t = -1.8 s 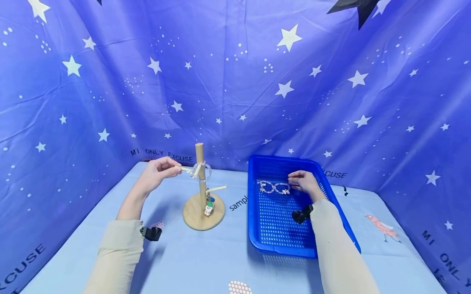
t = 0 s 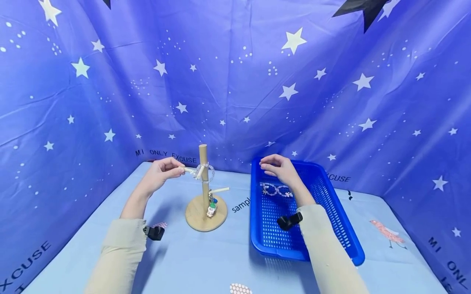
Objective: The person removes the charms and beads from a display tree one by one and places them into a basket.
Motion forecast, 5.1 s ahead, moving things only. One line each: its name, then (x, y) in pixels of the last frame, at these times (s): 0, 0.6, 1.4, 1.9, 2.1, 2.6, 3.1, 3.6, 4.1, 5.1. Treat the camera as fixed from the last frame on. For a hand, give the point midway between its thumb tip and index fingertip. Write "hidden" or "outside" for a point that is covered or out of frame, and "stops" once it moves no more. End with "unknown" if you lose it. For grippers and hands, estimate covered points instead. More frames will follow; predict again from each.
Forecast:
translucent white bead bracelet: (205, 173) (205, 173) (205, 173) (205, 173) (205, 173) (205, 172) (204, 173) (201, 175) (199, 180) (202, 183)
right hand: (265, 164) (249, 161) (232, 167) (223, 171) (220, 172) (215, 174) (217, 169) (214, 169) (210, 172) (215, 173)

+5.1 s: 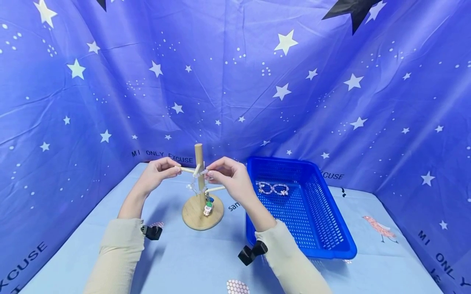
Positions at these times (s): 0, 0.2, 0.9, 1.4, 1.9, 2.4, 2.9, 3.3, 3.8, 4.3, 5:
translucent white bead bracelet: (198, 181) (201, 182) (216, 182) (231, 179) (242, 176) (250, 175) (257, 173) (263, 171) (275, 175) (275, 189) (266, 199)
right hand: (210, 171) (213, 172) (230, 172) (242, 168) (253, 166) (262, 166) (269, 165) (275, 162) (286, 165) (282, 180) (276, 193)

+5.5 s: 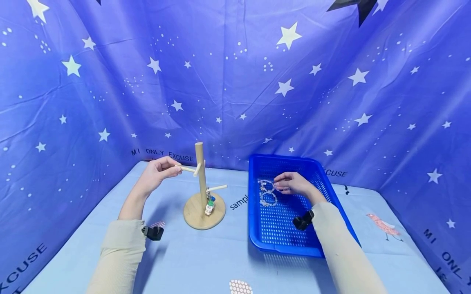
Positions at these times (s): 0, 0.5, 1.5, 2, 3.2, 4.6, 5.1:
panda keychain with green bell: (210, 206) (210, 206) (210, 206) (210, 206) (209, 206) (213, 203) (222, 201)
right hand: (280, 183) (275, 174) (241, 174) (223, 180) (214, 188) (217, 191) (223, 189)

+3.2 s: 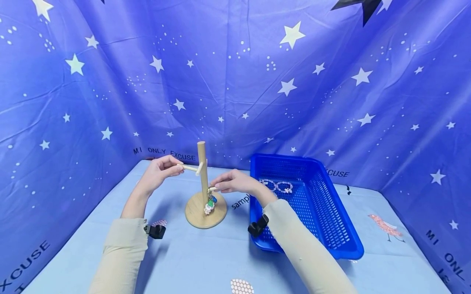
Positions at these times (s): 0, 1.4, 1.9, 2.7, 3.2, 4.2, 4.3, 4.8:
panda keychain with green bell: (210, 205) (215, 202) (224, 201) (234, 193) (241, 186) (257, 183) (259, 183) (280, 186)
right hand: (216, 187) (219, 191) (225, 188) (236, 181) (244, 174) (270, 170) (272, 170) (280, 173)

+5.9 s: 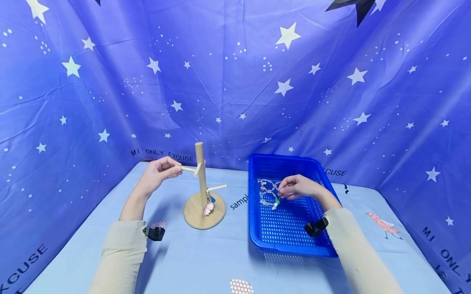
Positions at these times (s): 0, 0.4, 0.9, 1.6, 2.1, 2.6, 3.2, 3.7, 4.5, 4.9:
panda keychain with green bell: (277, 203) (289, 206) stops
right hand: (284, 193) (287, 194) (288, 193) (284, 185) (280, 178) (276, 175) (274, 176) (270, 176) (256, 177) (249, 177)

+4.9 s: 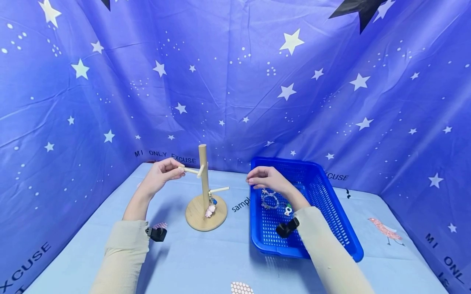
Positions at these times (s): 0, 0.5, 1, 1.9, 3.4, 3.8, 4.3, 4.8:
pink charm keychain: (210, 211) (210, 211) (210, 211) (210, 210) (221, 205) (223, 205) (225, 202) (229, 201)
right hand: (251, 180) (241, 181) (228, 184) (213, 191) (224, 190) (228, 189) (231, 188) (236, 186)

